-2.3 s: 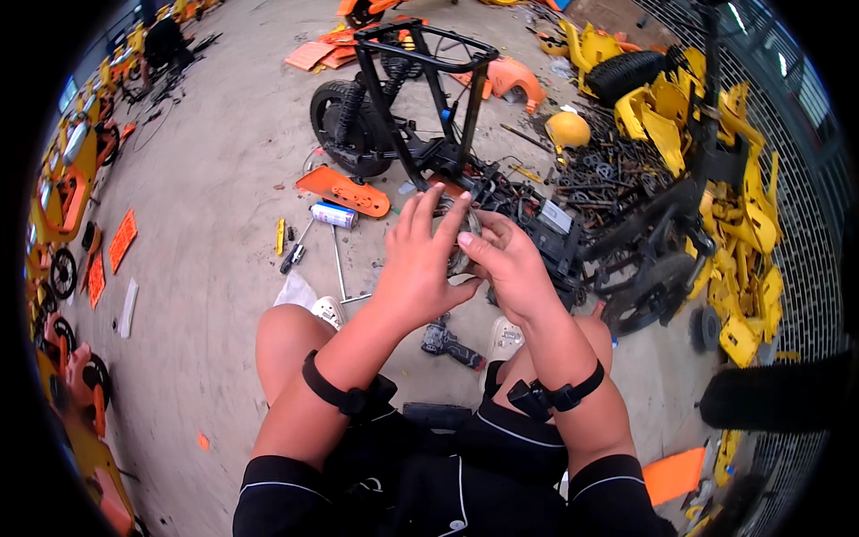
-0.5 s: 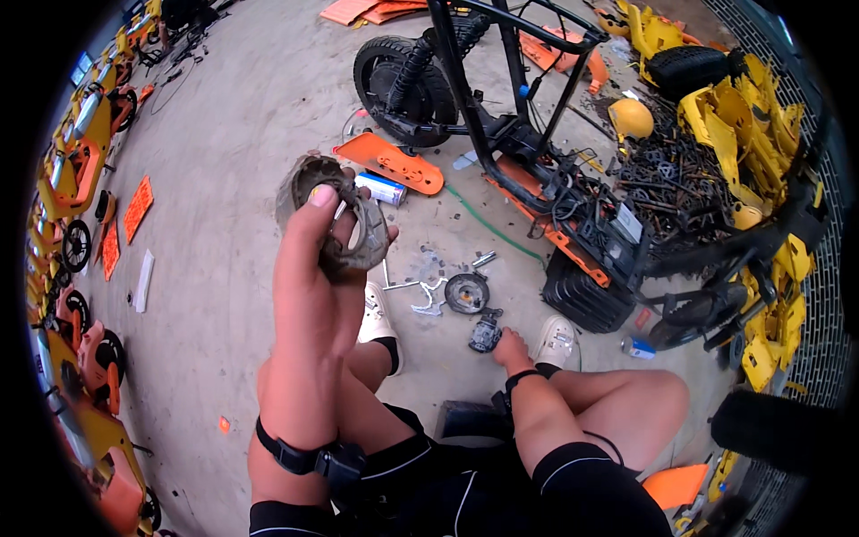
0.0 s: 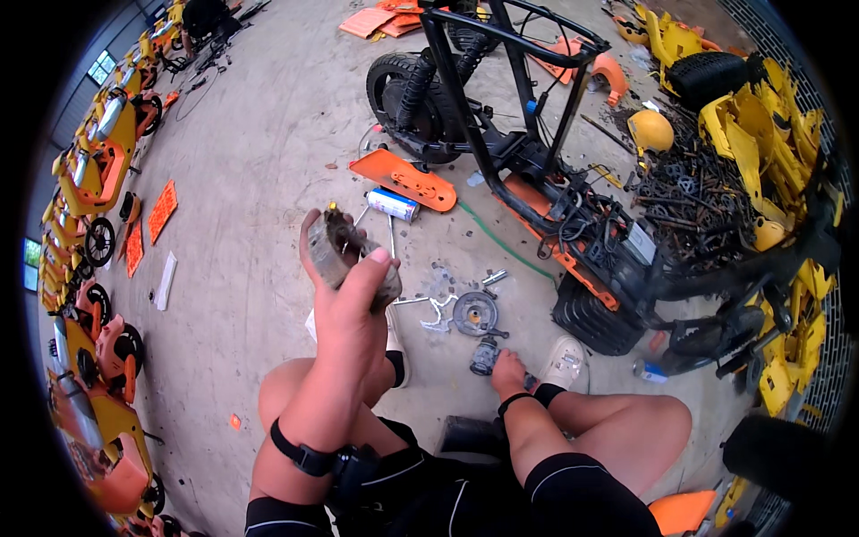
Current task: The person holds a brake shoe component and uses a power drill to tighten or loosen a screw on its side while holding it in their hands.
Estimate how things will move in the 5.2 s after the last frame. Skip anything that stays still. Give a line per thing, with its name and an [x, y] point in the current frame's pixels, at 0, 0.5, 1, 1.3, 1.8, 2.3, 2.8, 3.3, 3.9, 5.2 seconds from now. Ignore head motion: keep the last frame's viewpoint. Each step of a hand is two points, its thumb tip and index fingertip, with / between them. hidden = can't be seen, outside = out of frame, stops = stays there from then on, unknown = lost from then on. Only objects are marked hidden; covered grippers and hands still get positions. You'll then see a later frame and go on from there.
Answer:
ring-shaped metal brake shoe assembly: [349, 254] [379, 338] [477, 343] [499, 336] [502, 339] [504, 342] [497, 341] [496, 338] [500, 350] [500, 364]
gray cordless power drill: [485, 356] [499, 329] [588, 417] [564, 407] [549, 413] [548, 420] [544, 421] [543, 424] [538, 445] [550, 438]
left hand: [375, 254]/[324, 216] [462, 385]/[352, 249] [521, 385]/[472, 266] [524, 368]/[504, 264] [540, 376]/[511, 268] [539, 370]/[516, 277] [529, 354]/[507, 282] [530, 354]/[506, 280] [536, 366]/[508, 299] [535, 373]/[515, 323]
right hand: [497, 370]/[505, 359] [512, 383]/[522, 329] [539, 476]/[541, 420] [544, 466]/[520, 400] [540, 479]/[523, 392] [533, 482]/[553, 384] [533, 483]/[557, 379] [531, 488]/[548, 382] [533, 504]/[539, 408] [546, 510]/[525, 428]

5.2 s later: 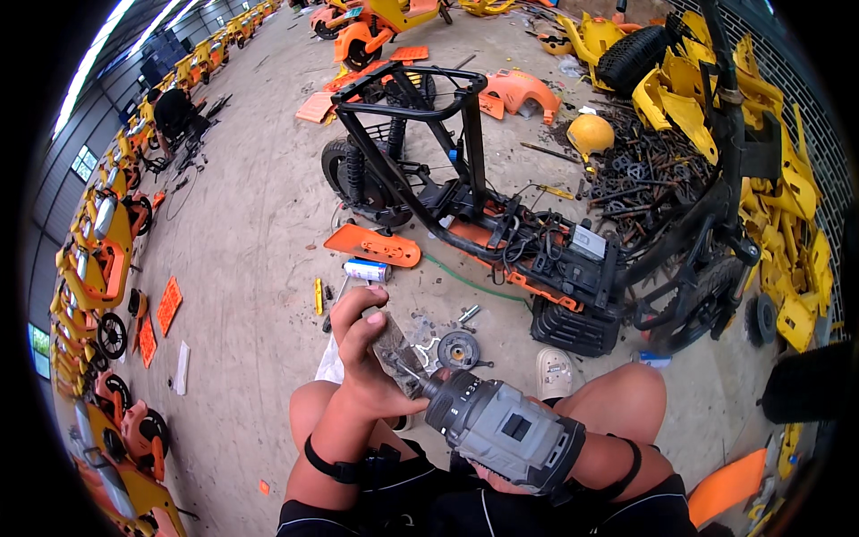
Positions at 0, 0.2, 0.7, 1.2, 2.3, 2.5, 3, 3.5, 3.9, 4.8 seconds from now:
left hand: [446, 365]/[380, 316] [448, 363]/[383, 315] [452, 367]/[384, 318] [448, 369]/[378, 322] [448, 381]/[373, 325] [450, 381]/[373, 323] [449, 379]/[375, 323] [449, 381]/[374, 323] [447, 377]/[378, 323] [453, 384]/[380, 328]
right hand: [487, 486]/[453, 414] [491, 488]/[458, 419] [492, 487]/[472, 458] [488, 488]/[456, 418] [486, 474]/[468, 458] [484, 477]/[468, 464] [482, 475]/[469, 460] [485, 483]/[464, 450] [491, 490]/[456, 415] [487, 472]/[471, 457]

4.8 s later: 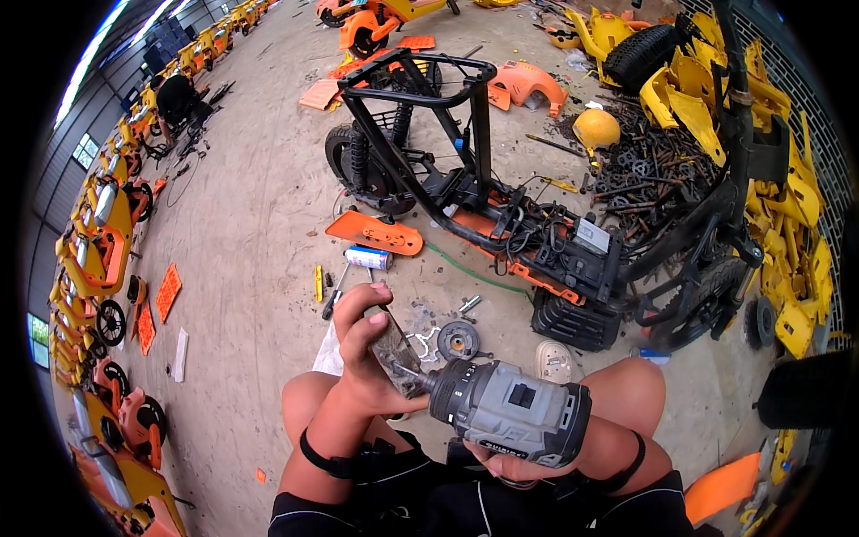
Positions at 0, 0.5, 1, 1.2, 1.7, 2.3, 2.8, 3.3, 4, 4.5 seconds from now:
gray cordless power drill: [510, 411] [508, 418] [496, 434] [502, 430] [499, 433] [500, 434] [485, 439] [487, 437] [505, 410] [519, 391]
left hand: [455, 375]/[383, 316] [452, 376]/[383, 318] [446, 368]/[386, 317] [449, 371]/[388, 318] [445, 369]/[394, 316] [452, 376]/[400, 317] [450, 378]/[404, 310] [449, 382]/[401, 309] unknown
right hand: [488, 465]/[473, 450] [494, 472]/[470, 437] [505, 486]/[462, 390] [503, 483]/[464, 389] [505, 481]/[465, 391] [506, 484]/[465, 395] [495, 475]/[465, 383] [493, 485]/[462, 390] [496, 470]/[477, 440] [511, 454]/[477, 416]

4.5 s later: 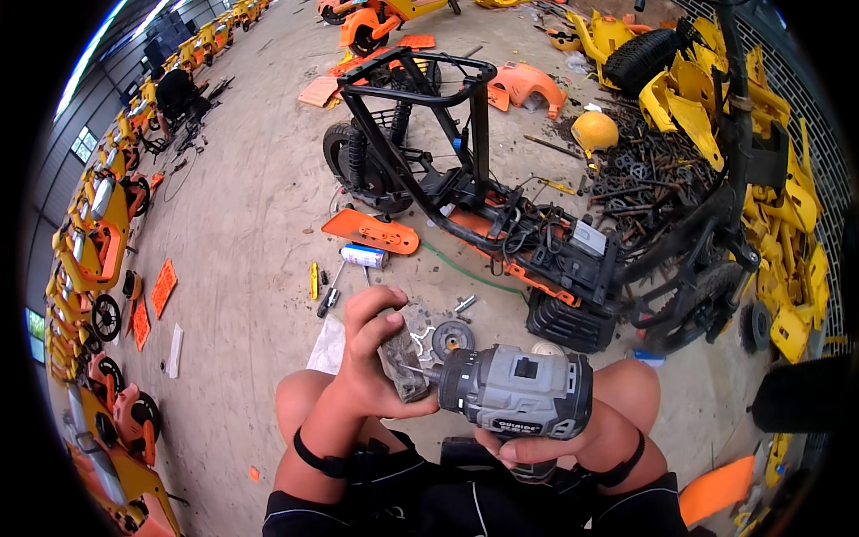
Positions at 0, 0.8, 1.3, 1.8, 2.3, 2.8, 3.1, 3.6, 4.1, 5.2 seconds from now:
gray cordless power drill: [515, 392] [515, 442] [511, 448] [501, 452] [516, 429] [521, 409] [530, 402] [526, 413] [519, 420] [501, 407]
left hand: [442, 384]/[401, 317] [448, 392]/[393, 330] [449, 390]/[400, 328] [447, 380]/[406, 320] [447, 385]/[404, 317] [437, 378]/[401, 315] [438, 376]/[402, 314] [437, 376]/[406, 316] [432, 379]/[415, 326] [404, 380]/[415, 334]
right hand: [507, 455]/[472, 417] [513, 483]/[459, 401] [507, 487]/[462, 397] [496, 482]/[467, 390] [508, 477]/[469, 394] [502, 470]/[474, 416] [500, 463]/[481, 427] [508, 474]/[470, 406] [507, 473]/[483, 417] [501, 458]/[478, 410]

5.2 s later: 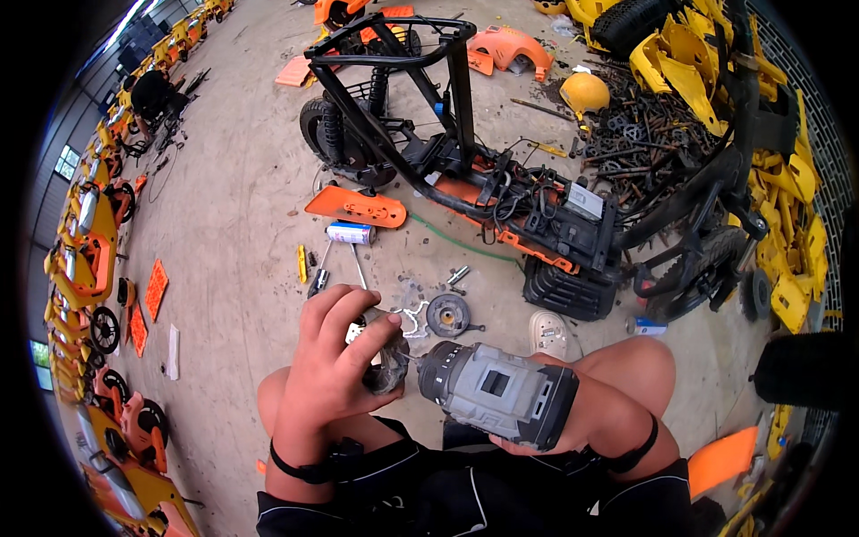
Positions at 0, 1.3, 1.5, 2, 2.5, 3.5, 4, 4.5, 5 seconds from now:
ring-shaped metal brake shoe assembly: [383, 354] [374, 350] [381, 350] [378, 352] [374, 352] [371, 308] [376, 302] [373, 299] [371, 291]
gray cordless power drill: [498, 395] [487, 439] [503, 415] [508, 386] [504, 375] [515, 368] [497, 386] [488, 380] [452, 392]
left hand: [392, 369]/[396, 319] [429, 366]/[367, 311] [436, 368]/[373, 307] [432, 377]/[367, 305] [435, 395]/[361, 305] [414, 336]/[357, 247] [420, 332]/[363, 243] [406, 313]/[352, 244] [405, 299]/[346, 245]
right hand: [501, 451]/[473, 400] [487, 485]/[440, 381] [487, 474]/[454, 418] [490, 458]/[459, 434] [492, 452]/[449, 423] [484, 428]/[452, 380] [477, 448]/[454, 400] [472, 439]/[450, 377] [456, 436]/[445, 346]

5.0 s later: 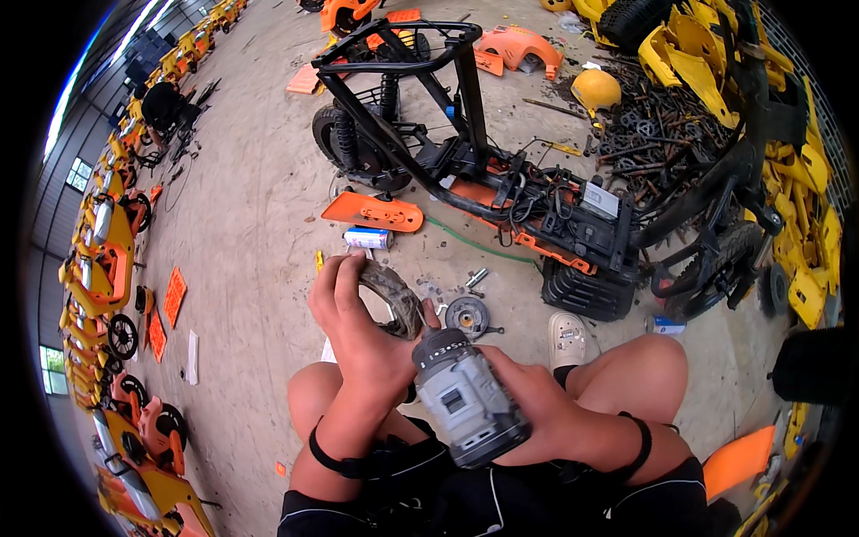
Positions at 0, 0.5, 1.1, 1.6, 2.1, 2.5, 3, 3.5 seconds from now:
ring-shaped metal brake shoe assembly: [387, 298] [378, 293] stops
gray cordless power drill: [467, 397] [440, 401] [434, 401] [433, 402] [429, 404] [434, 398] stops
left hand: [421, 306]/[360, 254] [411, 298]/[345, 252] [405, 297]/[339, 251] stops
right hand: [471, 441]/[460, 352] [459, 442]/[453, 345] [457, 441]/[448, 345] [453, 442]/[444, 347] [452, 444]/[443, 351] [457, 437]/[449, 344] stops

